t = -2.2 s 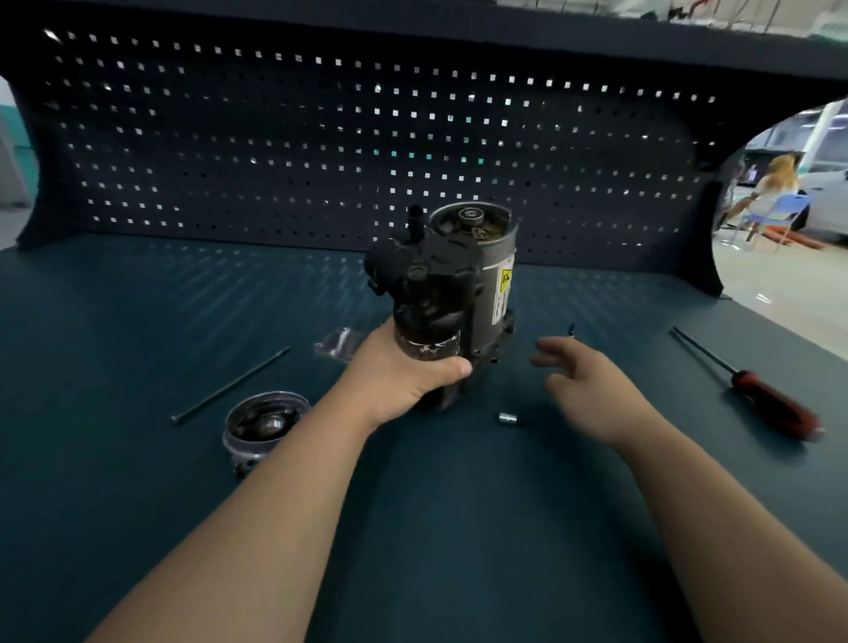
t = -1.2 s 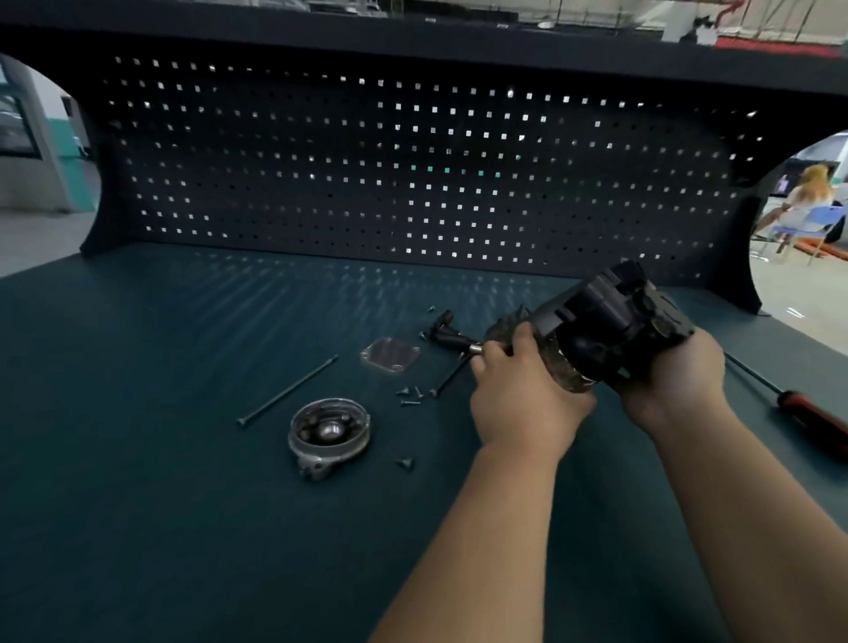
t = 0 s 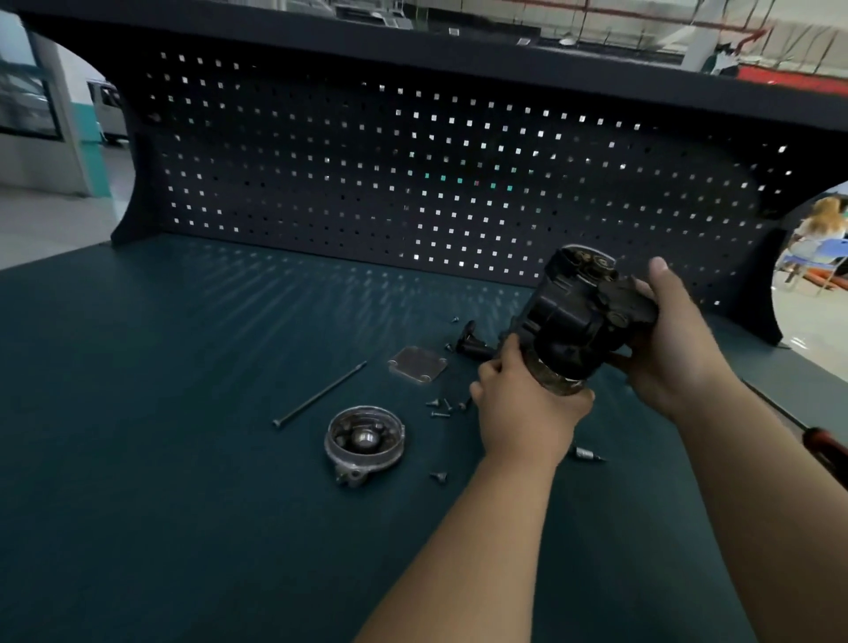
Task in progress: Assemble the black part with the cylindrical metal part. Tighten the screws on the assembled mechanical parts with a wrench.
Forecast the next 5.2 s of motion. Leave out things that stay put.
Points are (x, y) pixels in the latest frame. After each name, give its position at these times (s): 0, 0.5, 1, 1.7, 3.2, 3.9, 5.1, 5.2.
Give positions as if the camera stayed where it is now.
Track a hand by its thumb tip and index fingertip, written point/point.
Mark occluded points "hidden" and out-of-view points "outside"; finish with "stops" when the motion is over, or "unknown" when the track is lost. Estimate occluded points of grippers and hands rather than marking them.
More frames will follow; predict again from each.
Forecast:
black plastic valve housing: (578, 325) (413, 323) (402, 329) (400, 328) (414, 321) (466, 331) (514, 333) (514, 335)
cylindrical metal motor with base: (567, 276) (471, 306) (461, 305) (468, 311) (478, 310) (530, 322) (540, 284) (529, 270)
ratchet wrench with black handle: hidden (552, 366) (552, 366) (520, 348) (569, 397) stops
long metal screw: hidden hidden hidden hidden (538, 338) (570, 284) (550, 331) hidden
left hand: (588, 386)/(520, 331) (485, 385)/(453, 361) (470, 387)/(440, 357) (459, 389)/(442, 361) (477, 375)/(457, 347) (521, 397)/(512, 361) (534, 378)/(490, 324) (543, 389)/(484, 315)
right hand: (646, 262)/(592, 279) (506, 259)/(498, 268) (484, 294)/(484, 270) (500, 371)/(483, 347) (542, 343)/(544, 352) (569, 297)/(555, 299) (555, 330)/(556, 317) (553, 331)/(546, 310)

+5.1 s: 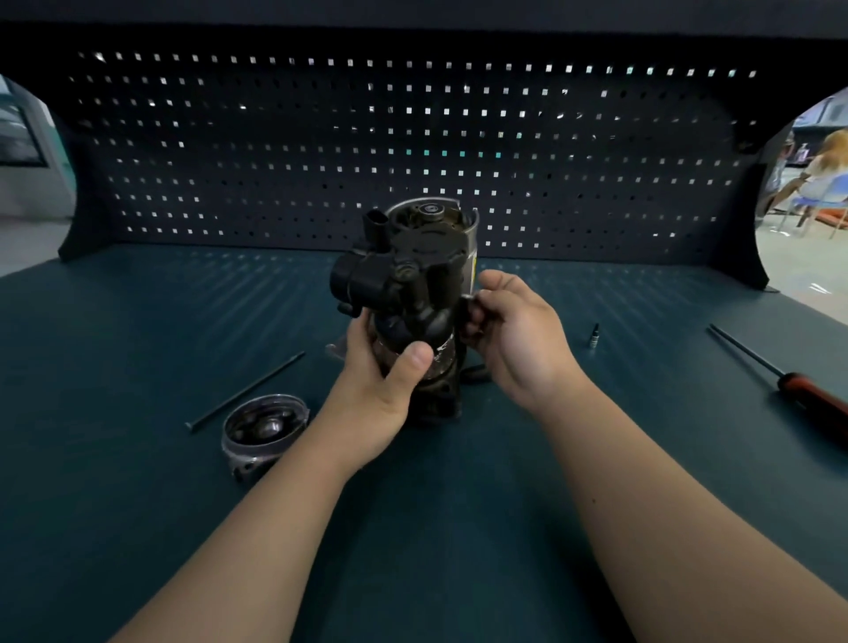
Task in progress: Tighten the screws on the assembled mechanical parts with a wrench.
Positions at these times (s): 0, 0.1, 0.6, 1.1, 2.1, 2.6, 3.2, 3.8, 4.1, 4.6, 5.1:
black plastic valve housing: (413, 302) (418, 304) (433, 302) (450, 309) (451, 288) (482, 312) (490, 309) (483, 315) (474, 316) stops
cylindrical metal motor with base: (444, 245) (432, 230) (433, 224) (458, 226) (451, 219) (427, 270) (406, 280) (405, 288) stops
left hand: (428, 349)/(397, 296) (445, 360)/(393, 287) (484, 356)/(422, 290) (466, 335)/(438, 285) (498, 371)/(449, 320) (433, 308)/(416, 262) (436, 307)/(391, 259) (432, 304)/(393, 261) (426, 304)/(390, 261) (425, 303)/(389, 265) (439, 336)/(362, 246)
right hand: (476, 296)/(472, 281) (474, 297)/(464, 275) (478, 291)/(465, 276) (491, 294)/(480, 280) (431, 325)/(459, 244) (465, 328)/(457, 297) (483, 318)/(480, 302) (456, 352)/(469, 306) (442, 358)/(464, 310) (444, 358)/(462, 309) (425, 359)/(464, 312)

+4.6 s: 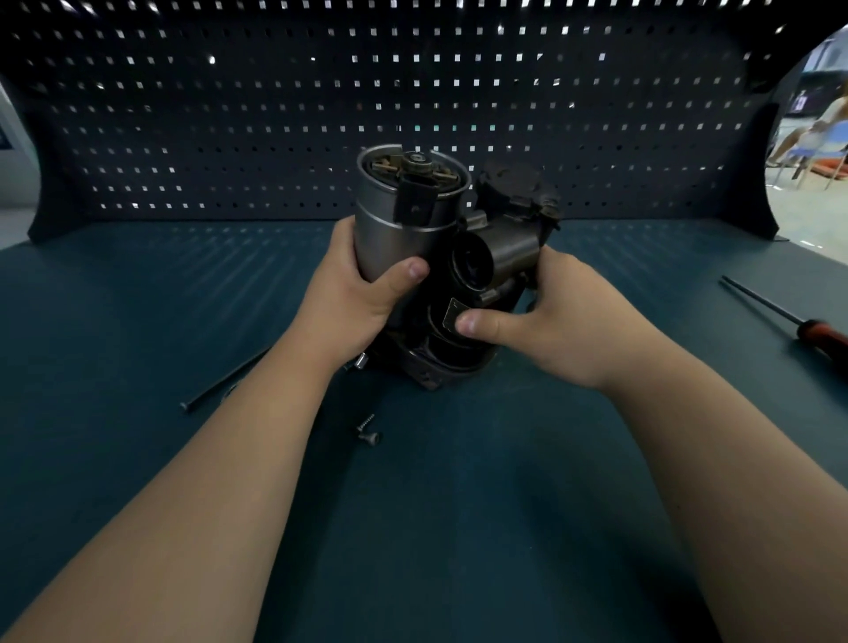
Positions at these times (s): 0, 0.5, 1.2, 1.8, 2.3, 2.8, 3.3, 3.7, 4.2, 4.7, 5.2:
black plastic valve housing: (488, 268) (485, 268) (385, 268) (379, 268) (380, 272) (349, 267) (348, 264) (351, 266) (334, 263) (321, 263) (309, 253)
cylindrical metal motor with base: (404, 239) (406, 240) (415, 239) (415, 239) (415, 239) (415, 239) (415, 239) (415, 239) (415, 239) (405, 268) (334, 253)
long metal screw: hidden hidden hidden (478, 331) (449, 317) (422, 319) (394, 331) (413, 337) (388, 345) hidden hidden
left hand: (432, 259)/(388, 222) (449, 295)/(357, 201) (436, 297)/(399, 263) (430, 307)/(357, 268) (423, 300)/(395, 276) (387, 292)/(363, 261) (377, 293)/(367, 275) (382, 285)/(368, 260) (343, 266)/(337, 262) (361, 300)/(329, 252) (337, 279)/(328, 256)
right hand: (457, 317)/(473, 264) (436, 319)/(474, 268) (453, 310)/(448, 293) (462, 290)/(463, 275) (446, 291)/(445, 273) (428, 326)/(404, 285) (390, 315)/(406, 332) (409, 325)/(420, 329) (443, 388)/(397, 374) (378, 274)/(417, 202) (358, 247)/(378, 216)

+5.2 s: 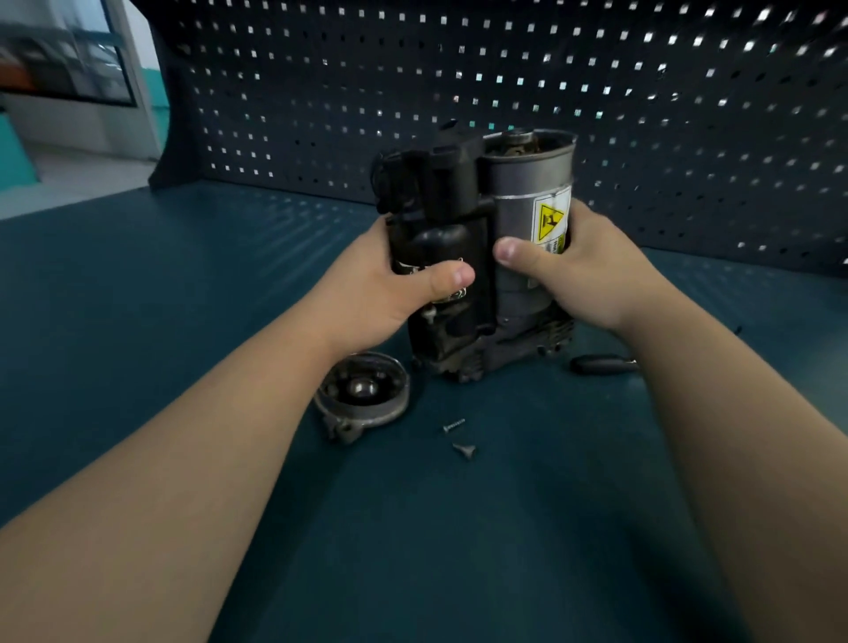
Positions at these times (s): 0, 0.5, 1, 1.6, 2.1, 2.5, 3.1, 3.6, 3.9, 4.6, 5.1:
black plastic valve housing: (437, 239) (448, 242) (392, 249) (416, 245) (435, 268) (435, 264) (433, 265) (436, 259) (437, 256) (452, 253) (438, 259)
cylindrical metal motor with base: (527, 239) (568, 237) (539, 231) (540, 213) (538, 334) (532, 322) (526, 327) (542, 291) (539, 291) (552, 291) (537, 289)
left hand: (466, 271)/(451, 245) (478, 296)/(439, 219) (433, 296)/(405, 263) (450, 310)/(413, 279) (467, 317)/(431, 274) (420, 290)/(389, 329) (424, 295)/(404, 310) (426, 289)/(405, 309) (425, 288)/(412, 308) (449, 285)/(428, 301) (436, 285)/(413, 312)
right hand: (498, 240)/(511, 212) (505, 253)/(543, 219) (476, 254)/(530, 225) (415, 255)/(583, 148) (393, 178)/(409, 146) (378, 151)/(385, 136) (379, 138)/(383, 145) (374, 142)/(384, 158) (366, 145)/(383, 145) (417, 125)/(430, 126) (381, 148)/(400, 147)

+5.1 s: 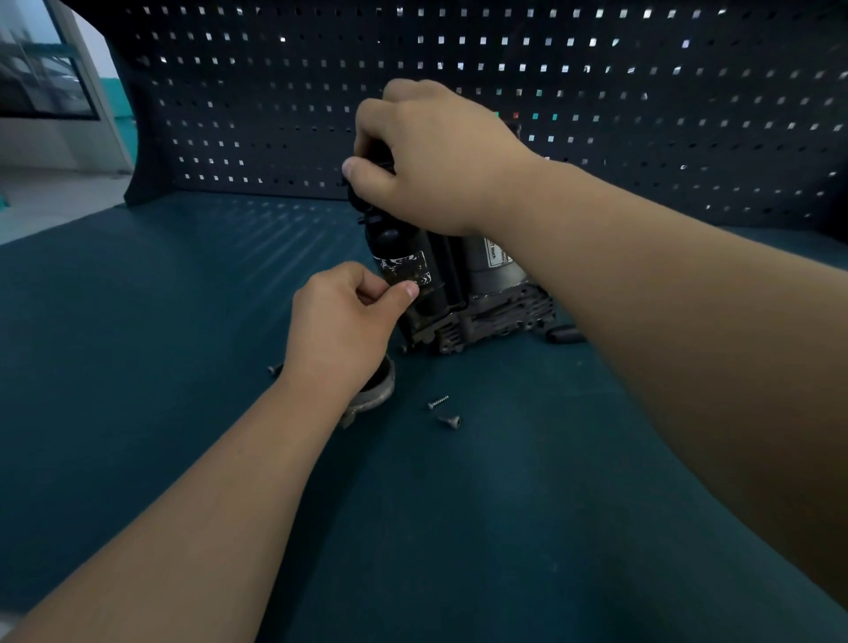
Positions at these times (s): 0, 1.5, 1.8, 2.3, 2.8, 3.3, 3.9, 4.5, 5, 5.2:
black plastic valve housing: (408, 252) (400, 242) (403, 227) (405, 236) (404, 236) (407, 241) (415, 237) (405, 230) stops
cylindrical metal motor with base: (497, 272) (495, 245) (492, 235) (489, 239) (498, 246) (501, 255) (502, 243) (493, 232) stops
left hand: (410, 276)/(391, 303) (450, 263)/(395, 224) (441, 246)/(405, 210) (448, 264)/(404, 233) (447, 266)/(391, 213) (423, 294)/(386, 265) (402, 273)/(391, 293) (402, 264)/(383, 288) (395, 263)/(380, 289) (390, 270)/(391, 283)
right hand: (343, 156)/(362, 152) (324, 173)/(378, 156) (468, 68)/(453, 95) (493, 85)/(472, 132) (415, 121)/(407, 97) (368, 165)/(350, 133) (367, 162)/(377, 144) (360, 146)/(370, 148) stops

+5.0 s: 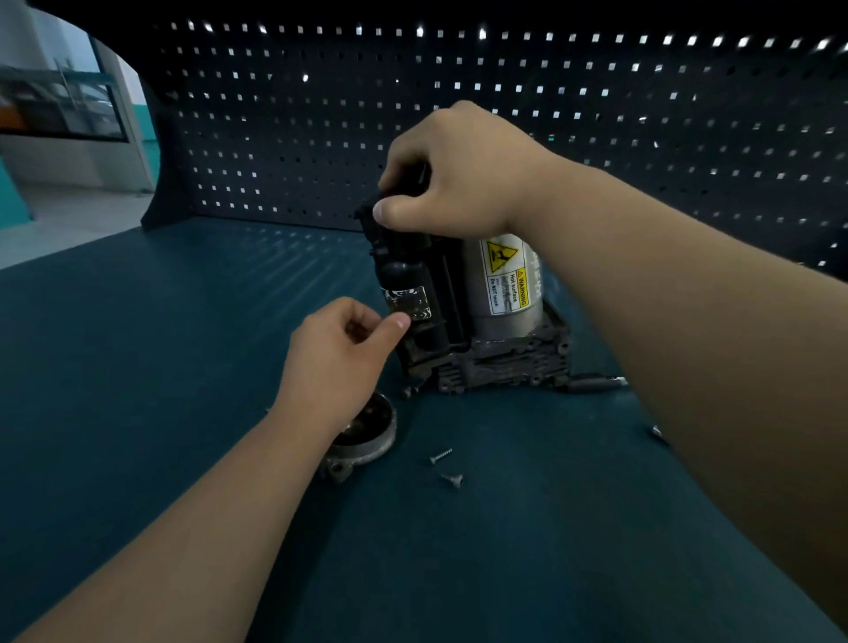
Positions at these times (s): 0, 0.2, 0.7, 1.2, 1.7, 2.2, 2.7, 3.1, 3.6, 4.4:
black plastic valve housing: (416, 276) (414, 274) (416, 282) (416, 283) (417, 286) (416, 289) (418, 286) (416, 290) (426, 273) (432, 259)
cylindrical metal motor with base: (504, 284) (502, 283) (504, 285) (505, 282) (506, 285) (506, 287) (507, 286) (507, 288) (511, 281) (521, 277)
left hand: (402, 307)/(386, 333) (397, 314)/(397, 327) (403, 314)/(388, 332) (404, 319)/(395, 327) (414, 317)/(385, 335) (400, 324)/(382, 338) (418, 323)/(395, 332) (407, 323)/(398, 337) (393, 311)/(398, 319) (411, 285)/(407, 300)
right hand: (369, 196)/(381, 196) (368, 194)/(381, 198) (358, 216)/(388, 197) (359, 209)/(389, 212) (360, 211)/(389, 210) (359, 214)/(387, 209) (362, 213)/(391, 206) (357, 222)/(389, 207) (367, 200)/(385, 186) (405, 136)/(417, 157)

